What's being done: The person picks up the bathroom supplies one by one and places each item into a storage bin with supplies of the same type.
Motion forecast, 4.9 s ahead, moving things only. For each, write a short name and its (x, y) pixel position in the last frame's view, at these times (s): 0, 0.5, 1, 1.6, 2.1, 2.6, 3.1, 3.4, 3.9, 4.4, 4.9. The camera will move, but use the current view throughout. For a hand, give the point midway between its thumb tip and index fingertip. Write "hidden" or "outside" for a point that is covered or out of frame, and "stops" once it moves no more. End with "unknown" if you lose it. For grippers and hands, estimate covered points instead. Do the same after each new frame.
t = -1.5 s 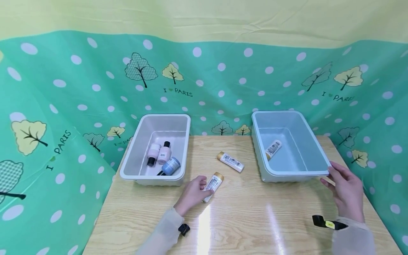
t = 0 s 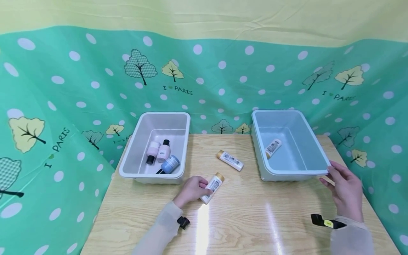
small white bottle with gold cap: (212, 188) (214, 183) (226, 169) (247, 143) (272, 125) (281, 125) (284, 137) (286, 154) stops
left hand: (208, 190) (210, 185) (223, 169) (245, 142) (269, 125) (280, 123) (282, 131) (281, 130) (261, 122) (237, 138) (220, 150)

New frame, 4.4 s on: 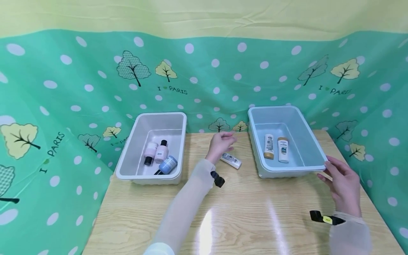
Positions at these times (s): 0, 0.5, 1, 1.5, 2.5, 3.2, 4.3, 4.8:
small white bottle with gold cap: (229, 160) (229, 160) (226, 160) (227, 161) (228, 162) (227, 153) (279, 115) (288, 120)
left hand: (234, 137) (217, 148) (220, 149) (221, 154) (219, 158) (218, 150) (267, 110) (279, 117)

